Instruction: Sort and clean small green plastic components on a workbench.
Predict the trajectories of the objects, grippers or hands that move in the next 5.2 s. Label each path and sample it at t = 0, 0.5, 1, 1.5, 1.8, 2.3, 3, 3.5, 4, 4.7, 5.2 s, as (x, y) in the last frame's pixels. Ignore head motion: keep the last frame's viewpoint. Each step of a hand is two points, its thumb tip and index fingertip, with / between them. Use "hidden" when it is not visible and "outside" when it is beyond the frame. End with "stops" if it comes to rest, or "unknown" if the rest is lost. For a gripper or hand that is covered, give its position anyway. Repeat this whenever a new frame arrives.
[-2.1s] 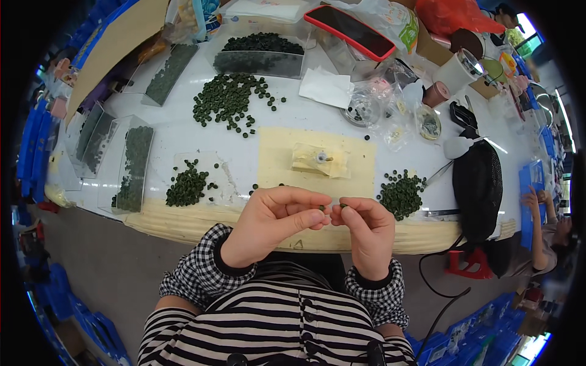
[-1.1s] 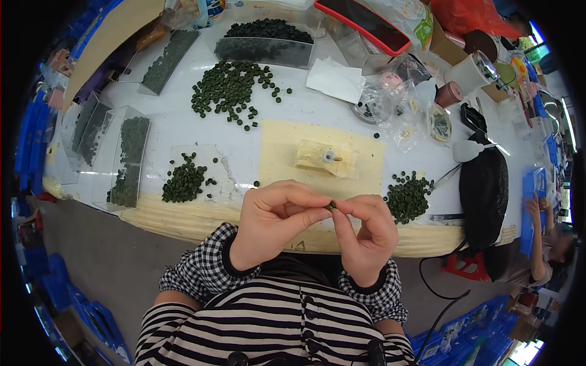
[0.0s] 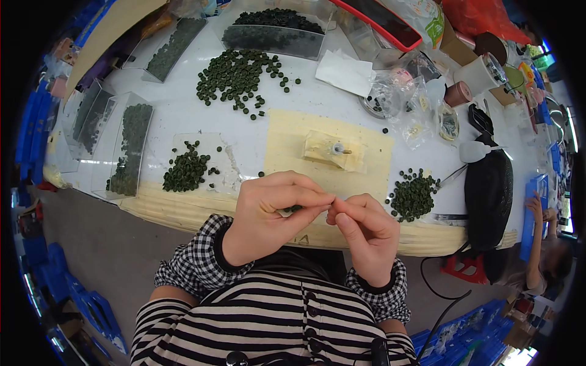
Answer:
small green plastic cap: hidden (335, 199) (334, 205) (332, 205) (331, 206) (328, 209) hidden hidden hidden hidden hidden
left hand: (316, 207)/(329, 201) (322, 207)/(328, 195) (320, 209)/(329, 201) (320, 211)/(328, 200) (314, 210)/(324, 202) (313, 211)/(324, 204) (275, 200)/(279, 192) (213, 177)/(212, 164) (222, 177)/(225, 170) (317, 216)/(326, 205) (314, 222)/(320, 207)
right hand: (336, 218)/(333, 200) (340, 220)/(340, 200) (337, 223)/(337, 205) (334, 223)/(334, 204) (331, 224)/(330, 206) (327, 228)/(328, 209) (379, 204)/(382, 201) (372, 209)/(376, 205) (354, 214)/(356, 203) (336, 221)/(336, 210) (332, 219)/(337, 210)

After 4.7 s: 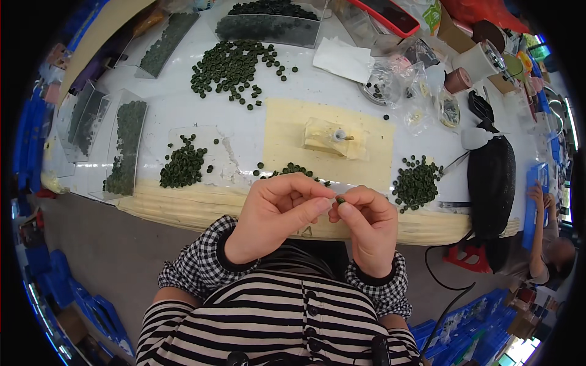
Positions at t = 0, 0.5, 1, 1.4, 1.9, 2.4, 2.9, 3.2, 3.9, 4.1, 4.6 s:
small green plastic cap: (341, 199) (336, 200) (331, 200) (333, 199) (331, 199) (332, 200) (329, 202) stops
right hand: (340, 211)/(340, 199) (336, 208)/(341, 199) (336, 209)/(338, 197) (337, 214)/(337, 198) (335, 215)/(336, 196) (337, 215)/(336, 196) (331, 217)/(330, 198) stops

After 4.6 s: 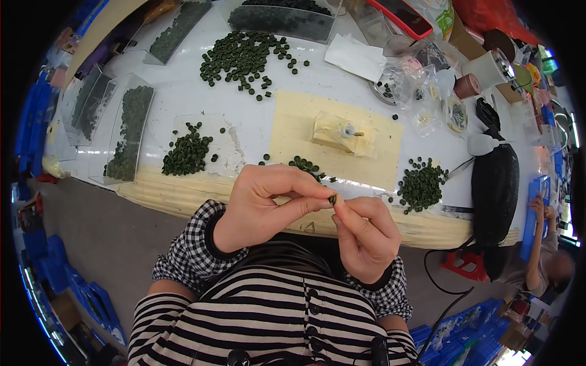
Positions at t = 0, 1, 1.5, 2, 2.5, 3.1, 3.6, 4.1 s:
small green plastic insert: hidden hidden hidden hidden hidden hidden (263, 166) (319, 189)
left hand: (317, 203)/(328, 196) (312, 202)/(322, 192) (278, 180)/(285, 170) (276, 181)/(281, 172) (240, 174)/(243, 164) (210, 159)/(211, 151) (250, 157)/(265, 149) (306, 183)/(326, 176)
right hand: (336, 215)/(335, 197) (330, 218)/(329, 199) (402, 202)/(408, 189) (384, 200)/(389, 195) (375, 202)/(379, 198) (372, 205)/(376, 202) (361, 205)/(358, 187) (349, 208)/(350, 196)

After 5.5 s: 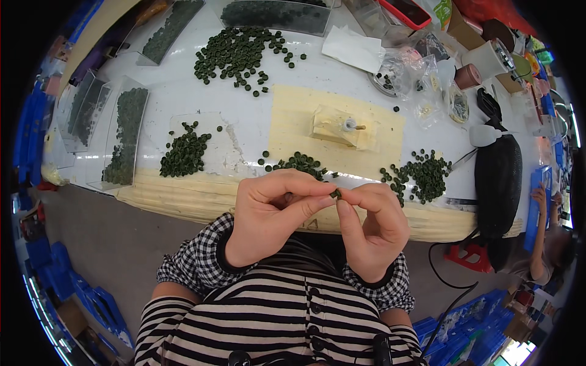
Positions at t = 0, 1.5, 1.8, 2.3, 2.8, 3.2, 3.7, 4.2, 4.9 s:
left hand: (320, 205)/(327, 192) (322, 201)/(330, 189) (319, 201)/(329, 188) (323, 204)/(332, 193) (321, 202)/(329, 189) (291, 185)/(298, 172) (254, 146)/(281, 148) (306, 176)/(334, 174) (312, 191)/(326, 177)
right hand: (337, 203)/(344, 191) (336, 210)/(336, 192) (338, 209)/(340, 191) (336, 214)/(337, 196) (336, 212)/(338, 194) (388, 177)/(393, 169) (379, 183)/(386, 178) (374, 191)/(378, 183) (360, 201)/(358, 189)

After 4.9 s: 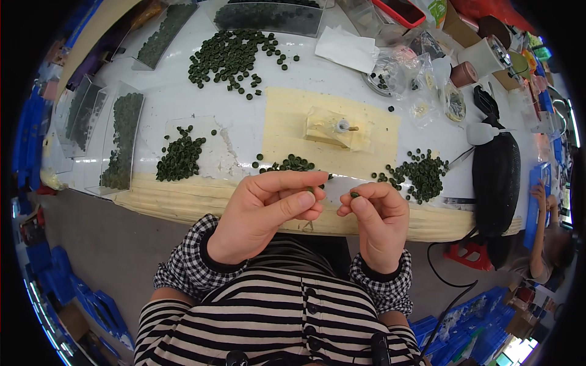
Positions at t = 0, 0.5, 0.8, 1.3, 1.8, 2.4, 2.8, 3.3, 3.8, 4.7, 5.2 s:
small green plastic insert: (310, 190) (321, 203) (324, 204) (321, 197) (322, 194) (325, 195) (323, 196) (323, 196) (323, 201) hidden hidden
small green plastic cap: (354, 195) (336, 201) (329, 202) (323, 196) (324, 194) (327, 195) (325, 196) (325, 196) (325, 201) hidden hidden
left hand: (306, 193)/(320, 178) (310, 211)/(320, 195) (314, 213)/(321, 197) (311, 206)/(320, 191) (312, 202)/(317, 190) (315, 204)/(323, 188) (312, 204)/(320, 191) (311, 203)/(318, 192) (312, 208)/(319, 199) (247, 158)/(249, 139) (198, 155)/(200, 139)
right hand: (355, 202)/(353, 190) (334, 210)/(339, 199) (330, 209)/(334, 200) (329, 213)/(328, 196) (331, 212)/(330, 193) (330, 213)/(329, 194) (330, 214)/(329, 195) (329, 214)/(328, 195) (327, 219)/(326, 201) (372, 194)/(373, 181) (372, 193)/(372, 181)

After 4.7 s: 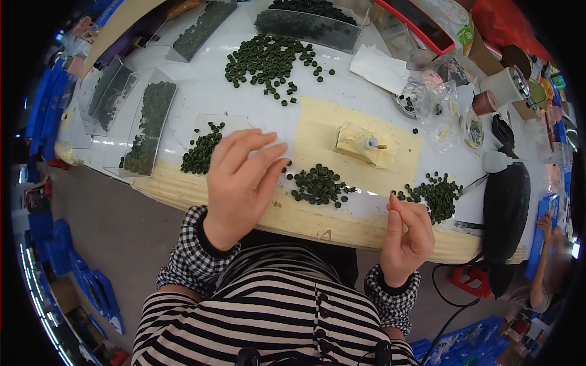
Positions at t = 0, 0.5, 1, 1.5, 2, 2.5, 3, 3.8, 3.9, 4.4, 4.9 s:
handful of small green plastic parts: hidden hidden hidden (179, 120) (213, 127) (263, 161) (300, 194) (291, 216) (288, 216) (287, 210) (294, 193)
small green plastic cap: hidden hidden hidden hidden hidden hidden (334, 198) (342, 219) (340, 222) (335, 210) (332, 194)
left hand: (276, 162)/(282, 144) (227, 152)/(230, 137) (216, 149)/(221, 139) (167, 121)/(177, 109) (198, 118)/(208, 111) (255, 142)/(270, 141) (320, 191)/(334, 192) (331, 226)/(341, 209) (331, 226)/(342, 208) (328, 214)/(334, 200) (322, 195)/(337, 193)

